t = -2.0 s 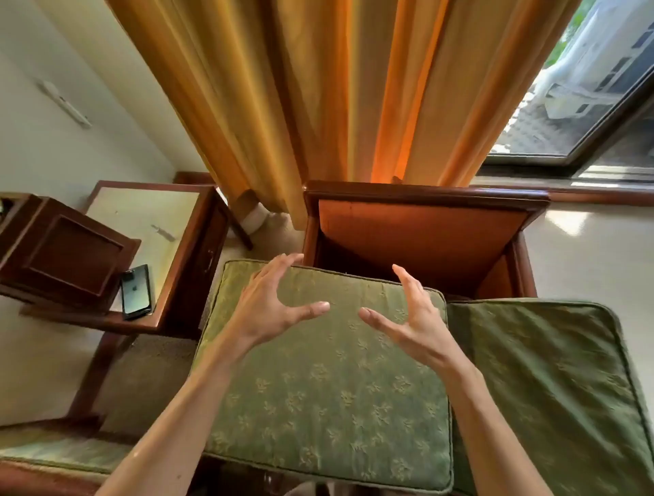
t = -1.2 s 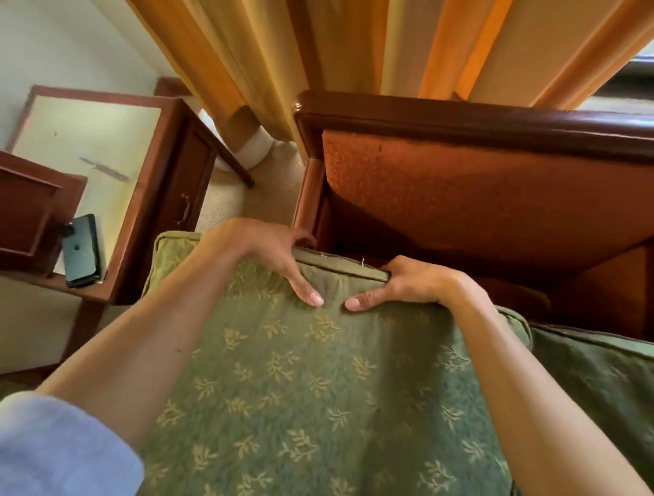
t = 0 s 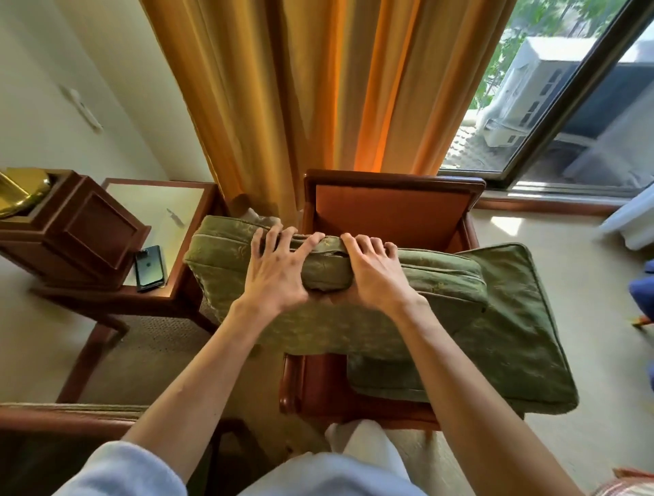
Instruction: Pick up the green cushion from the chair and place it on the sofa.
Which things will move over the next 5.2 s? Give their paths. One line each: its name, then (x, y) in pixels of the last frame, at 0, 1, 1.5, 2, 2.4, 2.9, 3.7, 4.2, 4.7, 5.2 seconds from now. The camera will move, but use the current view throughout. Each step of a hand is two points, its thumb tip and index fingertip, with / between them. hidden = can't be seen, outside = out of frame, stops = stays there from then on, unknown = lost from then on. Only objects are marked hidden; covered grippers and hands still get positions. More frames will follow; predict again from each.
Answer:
green patterned cushion: (332, 297) (337, 286) (338, 291) (341, 307) (322, 339) outside outside outside outside outside
left hand: (324, 294)/(322, 231) (431, 315)/(436, 249) (430, 319)/(446, 264) (283, 305)/(278, 231) (205, 399)/(211, 345) outside outside unknown
right hand: (323, 301)/(345, 235) (425, 312)/(439, 251) (459, 337)/(465, 274) (456, 338)/(461, 279) (440, 331)/(424, 273) outside outside unknown

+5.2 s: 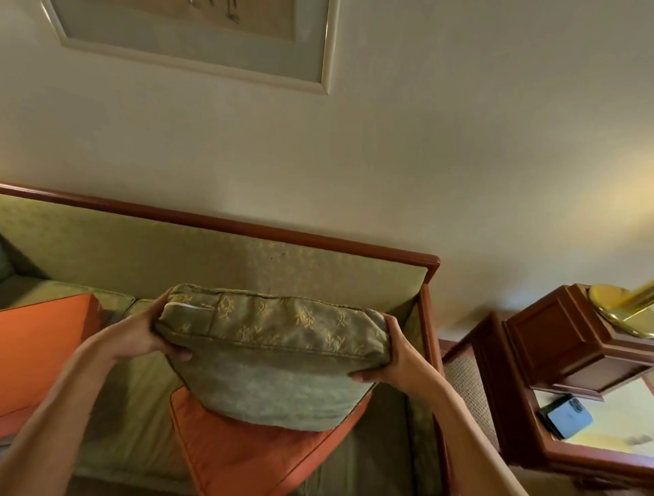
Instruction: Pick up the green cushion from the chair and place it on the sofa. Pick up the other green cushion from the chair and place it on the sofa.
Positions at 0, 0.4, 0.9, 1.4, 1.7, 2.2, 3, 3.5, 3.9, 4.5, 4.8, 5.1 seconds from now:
green patterned cushion: (276, 363) (261, 364) (277, 381) (253, 398) (243, 386) (257, 381) (168, 268) (186, 259) (185, 259) (171, 263) stops
left hand: (190, 369)/(197, 302) (341, 385)/(346, 304) (319, 364)/(323, 280) (129, 391)/(130, 340) (137, 392)/(137, 324) (205, 388)/(213, 325) (120, 261)/(129, 231) (155, 247)/(163, 224) (151, 248)/(164, 222) (148, 217)/(149, 206) (163, 205)/(164, 192) (176, 236)/(197, 210)
right hand: (352, 386)/(368, 315) (346, 396)/(370, 328) (307, 358)/(330, 302) (240, 415)/(260, 342) (311, 416)/(324, 349) (291, 391)/(314, 344) (189, 269)/(211, 246) (201, 255)/(227, 234) (202, 258)/(228, 234) (206, 249)/(232, 232) (162, 211)/(205, 208) (188, 249)/(244, 249)

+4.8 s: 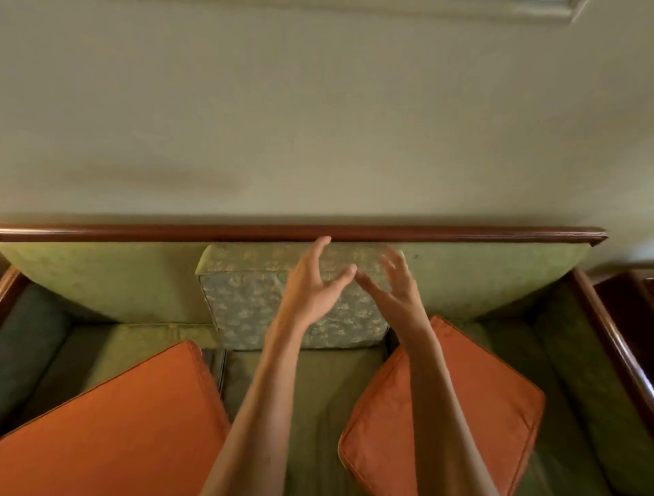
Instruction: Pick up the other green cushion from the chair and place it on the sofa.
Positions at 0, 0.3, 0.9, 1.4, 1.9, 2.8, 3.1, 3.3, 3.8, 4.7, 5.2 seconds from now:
left hand: (357, 265)/(329, 234) (576, 396)/(512, 303) unknown
right hand: (356, 273)/(387, 245) (543, 387)/(592, 351) unknown

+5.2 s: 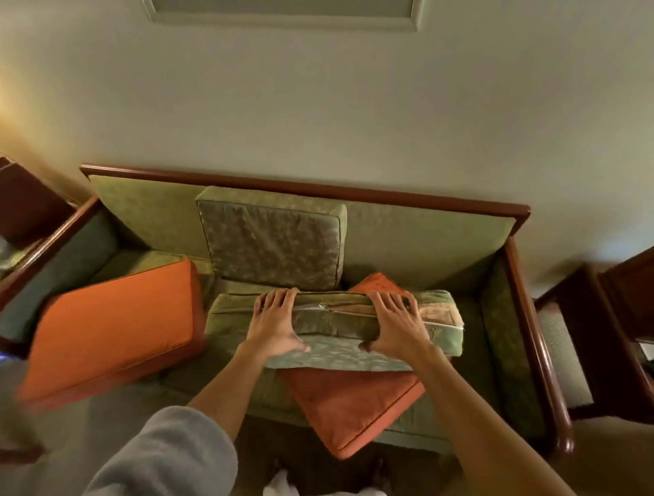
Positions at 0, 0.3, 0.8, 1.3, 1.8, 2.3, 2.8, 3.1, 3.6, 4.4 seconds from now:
green patterned cushion: (335, 332) (332, 326) (340, 318) (352, 316) (399, 292) (330, 281) (340, 275) (343, 279) (365, 309) (308, 315)
left hand: (313, 349)/(295, 288) (314, 341)/(300, 284) (413, 335)/(411, 275) (447, 331)/(447, 273) (393, 271)/(369, 168) (264, 272)/(261, 212) (423, 300)/(454, 229) (417, 282)/(446, 232) (345, 276)/(328, 193) (264, 318)/(261, 260)
right hand: (360, 350)/(369, 292) (438, 354)/(441, 285) (441, 339)/(442, 285) (445, 330)/(449, 284) (370, 267)/(371, 183) (384, 288)/(389, 227) (417, 306)/(422, 248) (423, 295)/(430, 255) (329, 276)/(332, 234) (359, 325)/(369, 274)

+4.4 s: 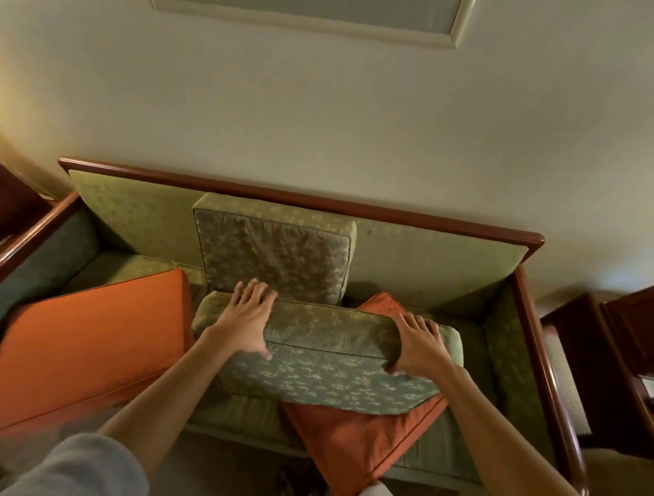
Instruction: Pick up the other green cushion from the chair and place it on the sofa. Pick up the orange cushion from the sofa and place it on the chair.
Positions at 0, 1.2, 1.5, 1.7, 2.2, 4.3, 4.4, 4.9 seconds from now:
green patterned cushion: (327, 358) (279, 270) (288, 270) (293, 272) (289, 270) (322, 272) stops
orange cushion: (358, 424) (358, 424) (358, 424) (358, 424) (358, 424) (375, 408) (375, 409) (390, 437)
left hand: (276, 358)/(273, 289) (245, 255)/(248, 220) (263, 251)/(265, 220) (265, 249)/(266, 219) (262, 249)/(260, 217) (307, 343)/(273, 364) (305, 346)/(278, 362) (326, 382)/(301, 391)
right hand: (382, 370)/(391, 310) (304, 257)/(313, 227) (311, 250)/(322, 219) (314, 248)/(325, 218) (305, 246)/(322, 215) (367, 308)/(375, 291) (364, 309)/(368, 297) (390, 337)/(397, 327)

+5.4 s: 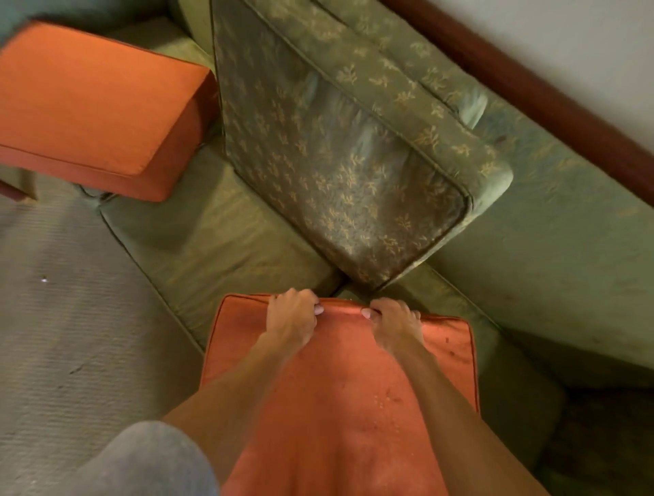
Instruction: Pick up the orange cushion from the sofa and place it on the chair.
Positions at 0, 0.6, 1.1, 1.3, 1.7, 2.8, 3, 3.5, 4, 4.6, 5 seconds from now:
orange cushion: (342, 409) outside outside outside outside hidden hidden hidden hidden hidden hidden
left hand: (319, 302)/(314, 304) (317, 433)/(323, 395) (307, 479)/(325, 348) (262, 451)/(274, 314) (275, 432)/(292, 334) unknown
right hand: (368, 306)/(367, 312) (401, 464)/(431, 398) outside/(499, 397) outside/(500, 398) outside/(504, 466) unknown

